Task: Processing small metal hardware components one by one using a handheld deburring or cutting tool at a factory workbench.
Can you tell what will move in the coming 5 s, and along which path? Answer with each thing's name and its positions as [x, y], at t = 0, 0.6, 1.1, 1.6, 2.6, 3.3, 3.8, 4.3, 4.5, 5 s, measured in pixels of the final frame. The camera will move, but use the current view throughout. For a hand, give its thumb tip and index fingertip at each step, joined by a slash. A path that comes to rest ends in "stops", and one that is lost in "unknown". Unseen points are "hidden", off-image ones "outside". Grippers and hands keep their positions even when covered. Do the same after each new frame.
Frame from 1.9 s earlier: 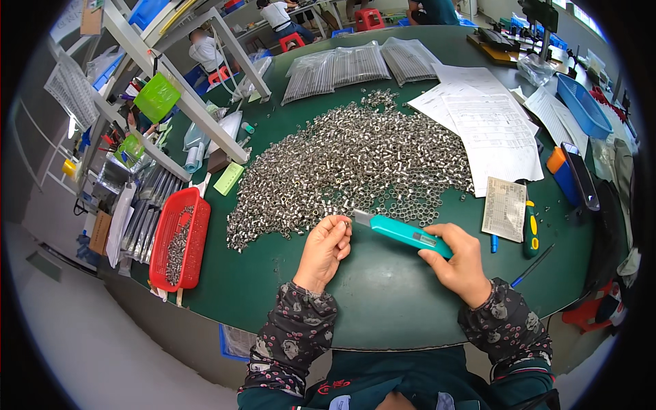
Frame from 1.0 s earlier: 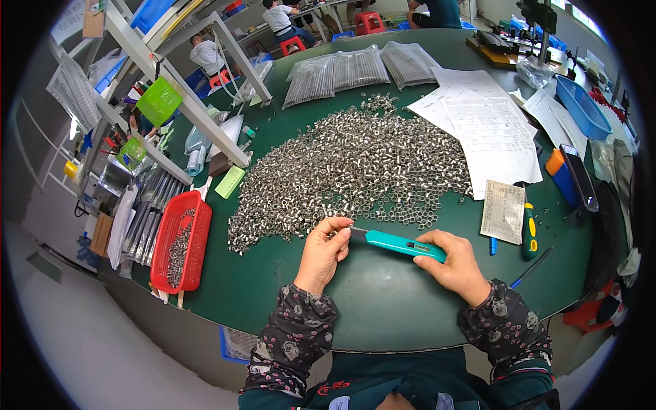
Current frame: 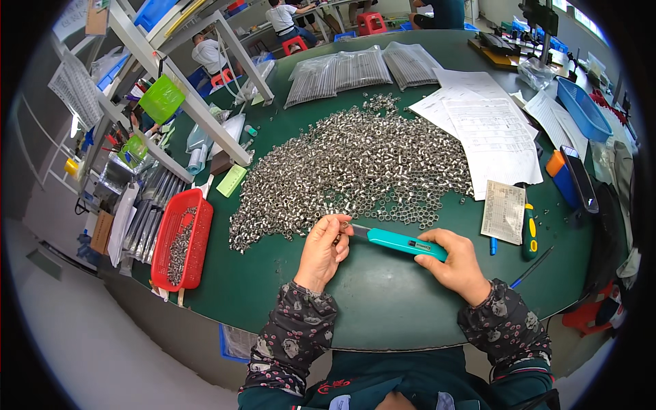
left hand: [337, 221]/[346, 220] [341, 224]/[348, 224] [341, 223]/[349, 227] [341, 222]/[350, 230] [341, 222]/[347, 237] [339, 223]/[346, 233] [340, 226]/[344, 221] [344, 228]/[346, 223] stops
right hand: [419, 258]/[423, 241] [417, 260]/[419, 247] [418, 259]/[422, 243] [420, 258]/[424, 241] [422, 259]/[426, 242] [431, 254]/[433, 233] [420, 256]/[423, 244] [416, 261]/[419, 249] [416, 261]/[418, 251] [422, 255]/[428, 238]

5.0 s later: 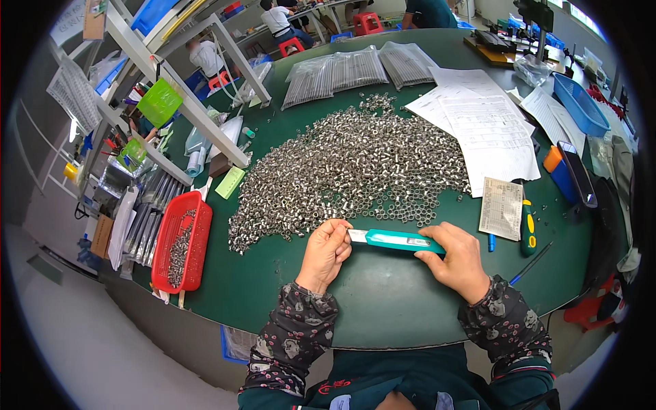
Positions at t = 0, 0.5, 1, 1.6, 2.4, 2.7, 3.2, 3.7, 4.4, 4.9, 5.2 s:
teal utility knife: [398, 241] [407, 242] [420, 209] [411, 222] [400, 238] [399, 241] [397, 246] stops
small metal ring: hidden hidden [369, 222] [355, 217] [347, 223] [347, 225] [348, 229] [347, 231] stops
left hand: [340, 225]/[347, 226] [331, 222]/[340, 226] [368, 223]/[366, 224] [352, 216]/[352, 217] [338, 224]/[347, 222] [339, 226]/[345, 220] [340, 227]/[346, 225] [340, 224]/[347, 230] [339, 224]/[347, 234] [334, 221]/[343, 236] [338, 221]/[346, 241]
right hand: [420, 253]/[425, 236] [430, 247]/[434, 228] [439, 233]/[446, 215] [429, 242]/[436, 224] [417, 257]/[421, 240] [417, 258]/[419, 242] [416, 261]/[417, 249] [418, 258]/[420, 243] [418, 257]/[422, 240] [417, 262]/[418, 246] [417, 262]/[418, 247]

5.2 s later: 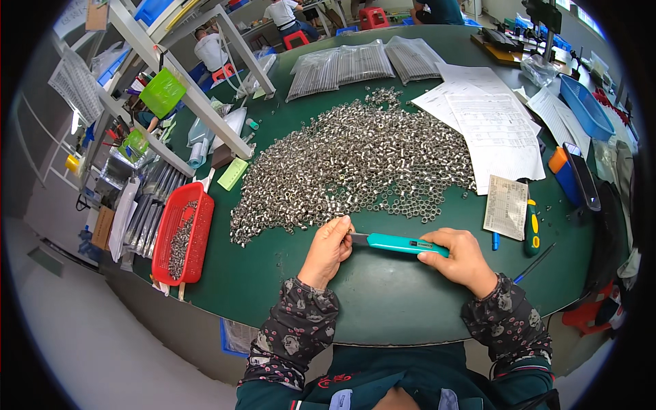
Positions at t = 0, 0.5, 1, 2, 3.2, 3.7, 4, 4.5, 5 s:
teal utility knife: [400, 244] [403, 242] [407, 231] [401, 239] [414, 226] [409, 234] [402, 237] [399, 240] [404, 231]
small metal ring: [350, 229] [351, 235] [347, 219] [339, 212] [355, 214] [354, 210] [349, 217] [351, 222] [346, 217]
left hand: [342, 215]/[349, 235] [349, 221]/[346, 243] [337, 217]/[347, 223] [331, 215]/[338, 210] [347, 213]/[352, 212] [344, 212]/[354, 213] [341, 217]/[352, 214] [342, 216]/[351, 224] [337, 214]/[349, 213]
right hand: [421, 258]/[422, 243] [428, 253]/[430, 233] [429, 249]/[432, 229] [425, 254]/[430, 234] [431, 250]/[436, 236] [430, 251]/[433, 237] [423, 253]/[426, 238] [421, 257]/[427, 239] [424, 250]/[429, 233]

